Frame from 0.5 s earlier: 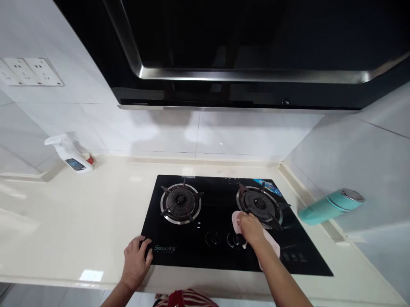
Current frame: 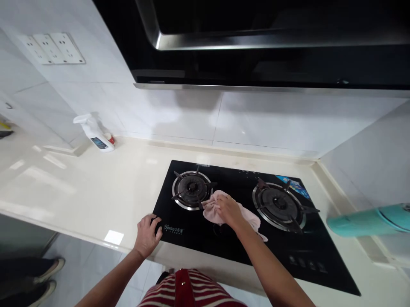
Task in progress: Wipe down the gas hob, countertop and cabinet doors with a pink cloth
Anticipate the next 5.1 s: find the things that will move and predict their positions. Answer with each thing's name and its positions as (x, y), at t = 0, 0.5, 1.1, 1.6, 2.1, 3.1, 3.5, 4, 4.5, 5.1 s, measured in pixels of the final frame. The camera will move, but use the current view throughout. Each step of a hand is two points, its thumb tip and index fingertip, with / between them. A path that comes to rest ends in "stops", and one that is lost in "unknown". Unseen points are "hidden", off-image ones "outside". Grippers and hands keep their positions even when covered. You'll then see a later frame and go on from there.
pink cloth: (229, 212) (222, 219) (196, 232) (164, 209) (142, 204) (150, 192) (164, 167) (176, 161) (168, 178) (158, 204)
left hand: (158, 227)/(160, 220) (159, 229)/(161, 222) (156, 229)/(158, 220) (128, 230)/(131, 223) (150, 215)/(147, 200) (153, 204)/(154, 190) (168, 172)/(169, 163) (173, 167)/(179, 159) unknown
right hand: (213, 205)/(215, 204) (204, 223)/(201, 222) (179, 235)/(176, 231) (149, 197)/(149, 197) (166, 220)/(173, 216) (154, 219)/(162, 211) (153, 219)/(161, 210) (154, 218)/(161, 210) (155, 218)/(161, 209) (157, 222)/(162, 215)

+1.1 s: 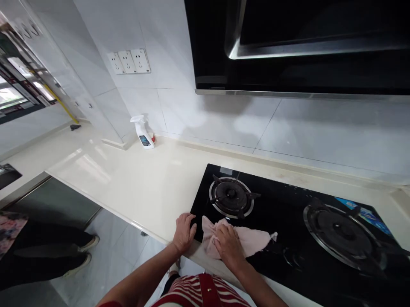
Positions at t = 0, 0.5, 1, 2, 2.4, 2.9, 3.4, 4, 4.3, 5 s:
pink cloth: (236, 238) (202, 208) (182, 198) (187, 188) (200, 167) (214, 162) (207, 178) (196, 202) (174, 221) (188, 183)
left hand: (194, 225)/(196, 217) (170, 219)/(173, 214) (189, 210)/(186, 196) (190, 200)/(191, 187) (204, 172)/(205, 164) (211, 168)/(217, 161) unknown
right hand: (217, 236)/(214, 231) (187, 193)/(187, 193) (207, 219)/(211, 216) (191, 215)/(198, 209) (190, 215)/(198, 208) (191, 214)/(197, 208) (192, 214)/(198, 207) (197, 218)/(200, 213) (197, 219)/(200, 215) (191, 217)/(195, 216)

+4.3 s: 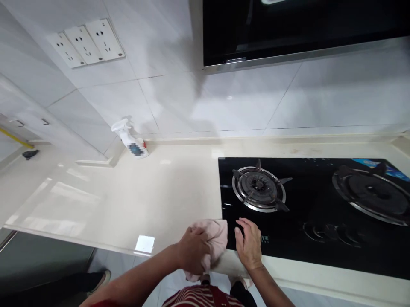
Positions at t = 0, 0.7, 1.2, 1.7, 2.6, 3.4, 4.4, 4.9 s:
pink cloth: (211, 240) (206, 186) (185, 159) (145, 176) (203, 227) (151, 184) (207, 233) (140, 253)
left hand: (203, 270)/(207, 257) (216, 207)/(216, 188) (196, 166)/(190, 157) (162, 180)/(154, 175) (210, 259)/(207, 233) (163, 195)/(155, 186) (218, 274)/(213, 247) (152, 267)/(145, 254)

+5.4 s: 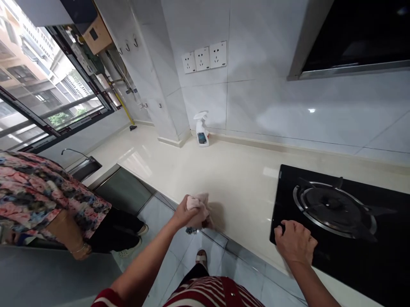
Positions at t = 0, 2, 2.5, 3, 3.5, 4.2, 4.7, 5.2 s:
pink cloth: (199, 210) (174, 199) (221, 236) outside (311, 278) (291, 260) outside outside
left hand: (194, 205)/(193, 196) (181, 197)/(171, 199) unknown
right hand: (280, 226)/(282, 224) (283, 229)/(285, 229) (300, 253)/(296, 249) outside (310, 292)/(316, 281) (276, 260)/(276, 249) outside outside

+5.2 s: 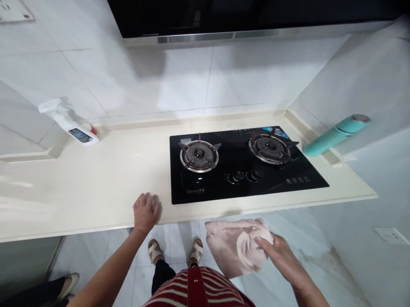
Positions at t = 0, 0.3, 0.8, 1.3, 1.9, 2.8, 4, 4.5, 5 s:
pink cloth: (238, 245) (239, 218) (214, 190) (203, 183) (221, 187) (196, 209) (314, 192) (355, 189) (354, 170)
left hand: (157, 203)/(156, 196) (157, 203)/(155, 196) (157, 204)/(155, 198) (157, 204)/(156, 198) (156, 202)/(155, 196) (157, 199)/(153, 193) (223, 193)/(220, 192) (223, 191)/(216, 189) (223, 191)/(216, 190)
right hand: (255, 237)/(253, 238) (247, 213)/(247, 215) (231, 194)/(232, 189) (191, 188)/(201, 175) (219, 196)/(218, 187) (194, 210)/(194, 208) (322, 199)/(315, 190) (372, 196)/(364, 183) (350, 173)/(358, 169)

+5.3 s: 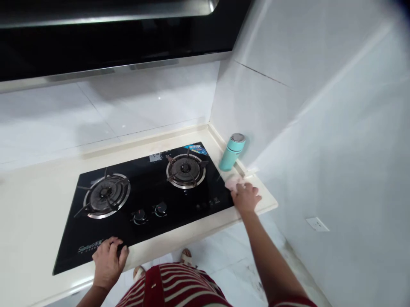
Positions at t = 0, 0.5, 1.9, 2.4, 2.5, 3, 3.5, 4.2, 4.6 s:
pink cloth: (236, 183) (227, 181) (211, 202) (182, 202) (177, 199) (149, 189) (134, 211) (158, 196) (156, 194)
left hand: (125, 244)/(122, 242) (125, 246)/(122, 243) (126, 248)/(124, 244) (126, 249)/(124, 245) (126, 249)/(124, 245) stops
right hand: (236, 189)/(238, 185) (226, 189)/(227, 184) (201, 208)/(212, 196) (183, 208)/(176, 199) (178, 204)/(171, 196) (151, 192)/(148, 186) (126, 227)/(126, 224) (158, 220)/(154, 217) (154, 204)/(155, 202)

